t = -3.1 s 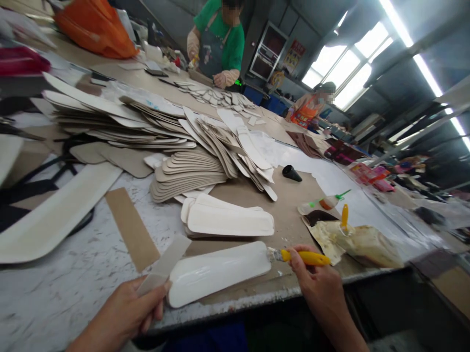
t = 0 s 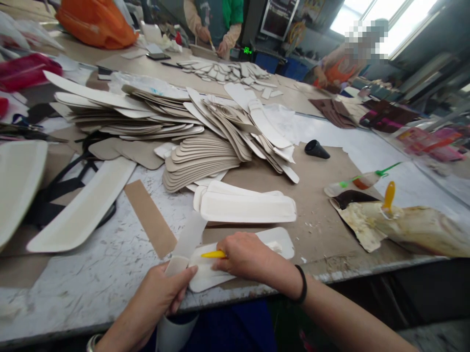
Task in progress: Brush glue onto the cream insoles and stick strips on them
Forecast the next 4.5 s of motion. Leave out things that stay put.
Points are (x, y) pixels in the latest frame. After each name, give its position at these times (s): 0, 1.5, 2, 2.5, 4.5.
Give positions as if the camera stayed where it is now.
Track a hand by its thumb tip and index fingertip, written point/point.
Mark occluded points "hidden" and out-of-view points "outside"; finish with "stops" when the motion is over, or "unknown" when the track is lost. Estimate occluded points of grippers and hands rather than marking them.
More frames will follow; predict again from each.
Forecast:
yellow-handled glue brush: (224, 254) (281, 240) (302, 247) (317, 271) (307, 287)
cream insole: (239, 262) (239, 262) (239, 262) (233, 267) (223, 277)
bunch of translucent strips: (182, 254) hidden hidden (149, 263) (149, 271)
translucent strip: (235, 269) (231, 263) (236, 262) (231, 266) (222, 275)
right hand: (215, 267)/(223, 262) (285, 238)/(280, 241) (299, 243)/(292, 244) (299, 244)/(303, 253) (287, 256)/(287, 265)

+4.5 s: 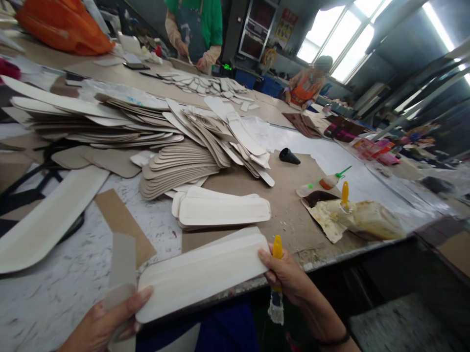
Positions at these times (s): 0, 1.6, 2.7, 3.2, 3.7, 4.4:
yellow-handled glue brush: (277, 276) (274, 267) (279, 273) (287, 238) (298, 246) (239, 261)
cream insole: (202, 278) (210, 255) (207, 259) (223, 217) stops
bunch of translucent strips: (122, 279) (126, 267) hidden hidden hidden (167, 268)
translucent strip: (202, 278) (211, 255) (206, 259) (223, 217) stops
left hand: (157, 284)/(132, 315) (157, 258)/(147, 283) unknown
right hand: (260, 249)/(262, 259) (261, 242)/(263, 256) (262, 241)/(263, 256) (272, 212)/(276, 226) (286, 218)/(281, 232) (230, 252)/(234, 257)

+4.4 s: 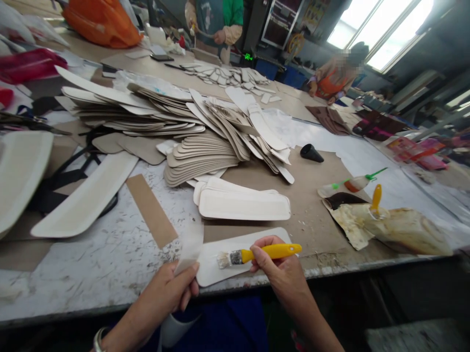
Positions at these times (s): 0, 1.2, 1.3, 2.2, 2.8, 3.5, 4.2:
yellow-handled glue brush: (258, 254) (252, 276) (252, 270) (231, 276) (293, 268) (222, 252) (219, 250)
bunch of translucent strips: (188, 252) (188, 250) (187, 250) (199, 270) (179, 299) (181, 268) (182, 264)
translucent strip: hidden hidden hidden (205, 253) (289, 283) (256, 277) (247, 271)
right hand: (250, 245)/(253, 250) (247, 272)/(243, 274) (243, 266)/(241, 267) (209, 256)/(213, 269) (273, 246)/(272, 256) (220, 263)/(227, 267) (219, 261)/(222, 258)

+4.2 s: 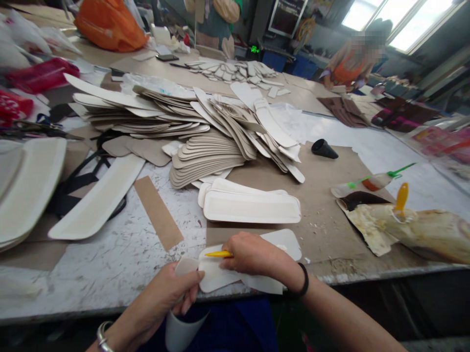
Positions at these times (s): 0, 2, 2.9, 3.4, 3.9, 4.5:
yellow-handled glue brush: (224, 254) (297, 248) (319, 287) (320, 271) (312, 239) (305, 212)
cream insole: (248, 259) (248, 259) (248, 274) (248, 253) (252, 200) (250, 195)
bunch of translucent strips: (186, 269) hidden (173, 284) (169, 264) (184, 210) (190, 205)
translucent strip: (253, 278) (238, 267) (248, 274) (248, 253) (252, 200) (250, 195)
right hand: (225, 266)/(228, 262) (289, 248)/(293, 249) (308, 254)/(310, 268) (302, 242)/(307, 257) unknown

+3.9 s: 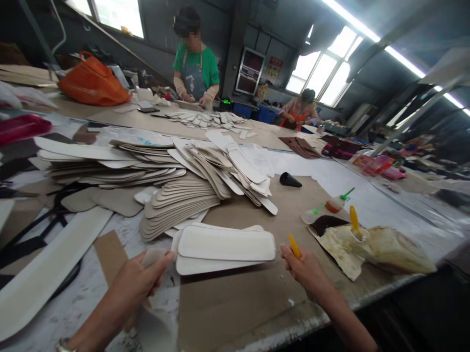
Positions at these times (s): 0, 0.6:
yellow-handled glue brush: (286, 276) (279, 246)
bunch of translucent strips: (153, 269) (161, 261)

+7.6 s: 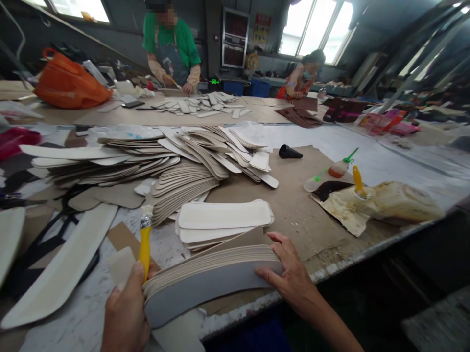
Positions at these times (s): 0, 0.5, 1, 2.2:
yellow-handled glue brush: (145, 244) (132, 244) (114, 258) (228, 298)
bunch of translucent strips: (123, 269) (104, 272) (84, 306) (145, 337)
stack of cream insoles: (213, 280) (210, 293) (215, 288) (211, 295)
left hand: (148, 262)/(151, 269) (136, 268)/(144, 268) (122, 287)/(144, 292) (165, 330)/outside
right hand: (260, 267)/(264, 257) (256, 275)/(265, 263) (259, 250)/(268, 247) (233, 290)/(232, 288)

